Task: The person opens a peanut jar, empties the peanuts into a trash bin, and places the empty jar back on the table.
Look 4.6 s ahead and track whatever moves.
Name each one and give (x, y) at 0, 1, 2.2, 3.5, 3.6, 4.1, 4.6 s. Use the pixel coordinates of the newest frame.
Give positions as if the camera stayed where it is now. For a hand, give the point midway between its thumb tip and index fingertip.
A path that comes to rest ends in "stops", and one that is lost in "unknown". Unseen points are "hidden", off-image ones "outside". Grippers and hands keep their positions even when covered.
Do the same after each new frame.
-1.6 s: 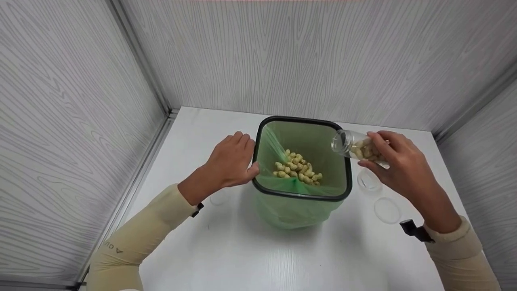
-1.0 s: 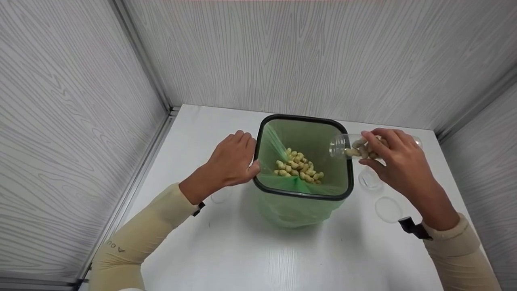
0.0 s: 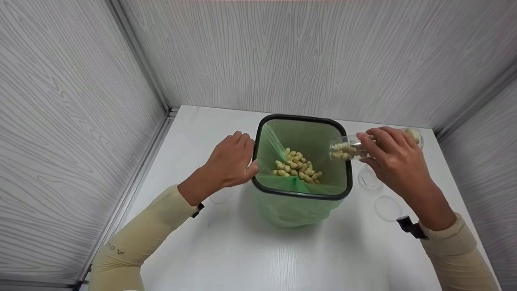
clear plastic peanut jar: (376, 144) (377, 145) (379, 141) (382, 141) (386, 138) (380, 142) (379, 142)
right hand: (356, 142) (357, 141) (359, 138) stops

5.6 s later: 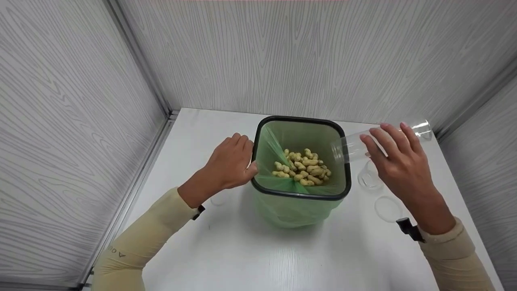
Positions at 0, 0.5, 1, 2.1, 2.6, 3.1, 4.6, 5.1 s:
clear plastic peanut jar: (381, 141) (380, 142) (385, 146) (383, 155) (375, 166) (368, 174) (366, 180) (367, 179)
right hand: (365, 137) (370, 139) (378, 140) (377, 155) (371, 163) (366, 167) (362, 173) (362, 173)

